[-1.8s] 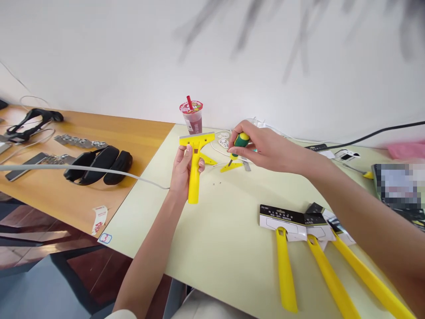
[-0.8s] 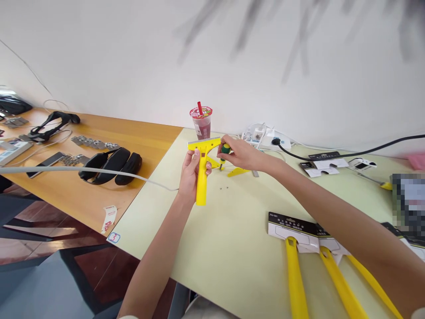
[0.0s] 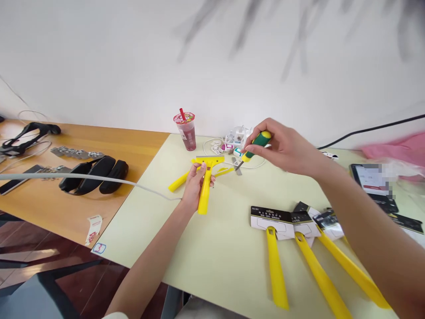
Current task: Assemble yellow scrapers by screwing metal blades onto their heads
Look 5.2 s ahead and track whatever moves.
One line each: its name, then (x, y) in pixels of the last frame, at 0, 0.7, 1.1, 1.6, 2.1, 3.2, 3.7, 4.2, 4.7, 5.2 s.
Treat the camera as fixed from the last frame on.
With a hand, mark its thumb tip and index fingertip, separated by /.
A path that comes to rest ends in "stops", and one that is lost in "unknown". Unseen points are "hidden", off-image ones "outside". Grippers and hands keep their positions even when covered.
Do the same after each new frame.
yellow scraper with metal blade: (207, 181) (193, 174) (194, 175) (194, 175) (195, 175) (238, 208) stops
green and yellow screwdriver: (254, 148) (244, 152) (246, 153) (243, 153) (221, 160) (277, 169) (275, 174) stops
left hand: (207, 163)/(201, 168) (192, 158)/(188, 163) (195, 159)/(189, 164) (195, 159)/(191, 164) (195, 158)/(190, 163) (250, 196)/(242, 194) stops
right hand: (243, 149)/(250, 143) (235, 153)/(242, 150) (239, 153)/(245, 149) (235, 153)/(242, 149) (213, 162)/(219, 158) (271, 171)/(278, 164) (268, 176)/(273, 169) (267, 180)/(271, 171) stops

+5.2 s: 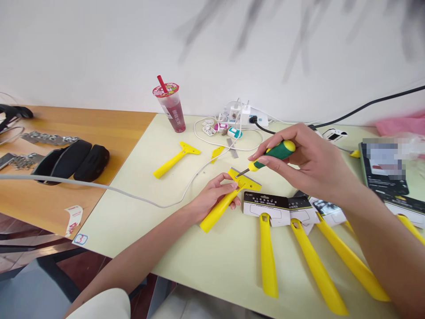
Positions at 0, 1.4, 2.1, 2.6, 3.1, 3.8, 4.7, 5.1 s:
green and yellow screwdriver: (270, 157) (258, 162) (261, 160) (257, 164) stops
right hand: (258, 163)/(265, 152) (252, 171)/(248, 159) (249, 170)/(250, 151) (252, 173)/(247, 156) (246, 170)/(250, 153) (250, 169)/(246, 156) (249, 172)/(249, 159) (251, 172)/(253, 158)

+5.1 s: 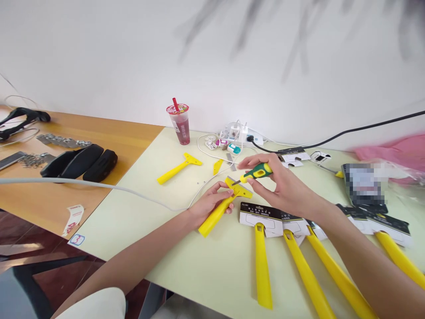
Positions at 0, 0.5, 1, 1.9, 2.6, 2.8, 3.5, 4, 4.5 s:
yellow scraper with metal blade: (224, 206) (224, 205) (224, 204) (215, 195) (201, 179) (202, 180) (214, 189) (215, 193) (216, 193)
green and yellow screwdriver: (254, 174) (253, 175) (251, 173) (279, 153) (252, 153) (255, 151) (298, 145) (269, 161) (267, 162)
left hand: (238, 193)/(228, 189) (237, 191)/(227, 189) (237, 191)/(227, 189) (225, 179)/(217, 177) (204, 165)/(200, 164) (207, 165)/(201, 165) (220, 175)/(214, 174) (224, 178)/(217, 177) (224, 178)/(217, 177)
right hand: (247, 180)/(249, 168) (248, 177)/(249, 170) (246, 179)/(243, 167) (266, 157)/(280, 146) (248, 153)/(257, 151) (250, 152)/(259, 149) (297, 145)/(309, 134) (266, 166)/(278, 153) (264, 166)/(272, 153)

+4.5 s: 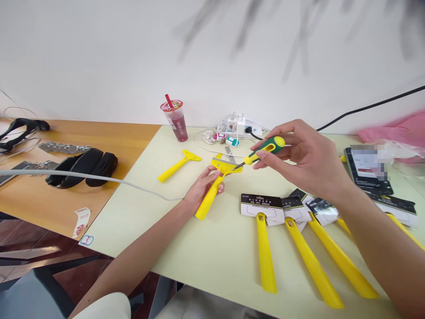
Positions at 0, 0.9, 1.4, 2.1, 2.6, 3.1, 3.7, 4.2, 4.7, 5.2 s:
yellow scraper with metal blade: (215, 186) (215, 186) (215, 187) (216, 188) (215, 192) (213, 195) (215, 197) stops
green and yellow screwdriver: (262, 151) (261, 152) (262, 153) (263, 152) (263, 156) (262, 163) (264, 166) (265, 165) (264, 162) (260, 157)
left hand: (222, 171)/(216, 171) (222, 172)/(217, 172) (223, 173)/(218, 172) (224, 173)/(220, 173) (227, 176)/(223, 175) (229, 176)/(228, 176) (235, 184)/(228, 182) (236, 185)/(228, 183) (237, 187)/(229, 184) (238, 189)/(229, 187)
right hand: (259, 155)/(267, 142) (255, 158)/(266, 143) (255, 160)/(266, 143) (257, 156)/(268, 143) (256, 168)/(265, 148) (259, 177)/(265, 155) (262, 184)/(263, 157) (263, 182)/(266, 157) (261, 171)/(268, 153) (261, 150)/(267, 143)

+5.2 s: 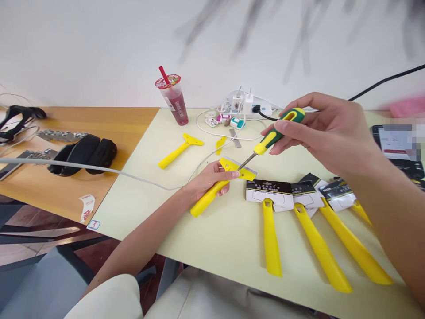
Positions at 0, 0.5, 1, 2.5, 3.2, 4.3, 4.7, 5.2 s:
green and yellow screwdriver: (274, 136) (268, 139) (265, 141) (281, 142) (272, 149) (266, 155) (265, 157) (268, 158)
right hand: (276, 125)/(283, 118) (268, 122)/(278, 123) (264, 130)/(273, 124) (268, 148)/(283, 131) (264, 160)/(274, 141) (261, 167)/(264, 145) (252, 174)/(260, 151) (243, 169)/(259, 155)

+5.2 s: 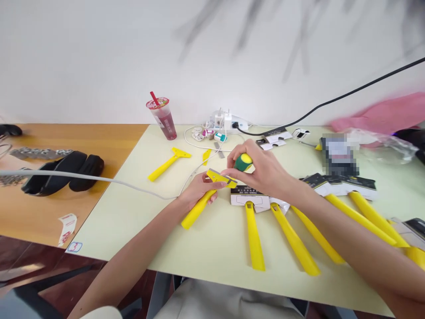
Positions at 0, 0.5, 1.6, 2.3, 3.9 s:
yellow scraper with metal blade: (207, 196) (207, 198) (208, 198) (207, 198) (228, 187)
green and yellow screwdriver: (241, 165) (240, 163) (240, 167) (237, 169) (280, 157)
left hand: (231, 183)/(220, 180) (232, 183)/(220, 180) (230, 181)/(219, 178) (230, 180)/(218, 177) (257, 163)/(237, 160)
right hand: (223, 174)/(235, 163) (224, 167)/(230, 155) (230, 175)/(227, 164) (229, 174)/(225, 165) (255, 157)/(269, 150)

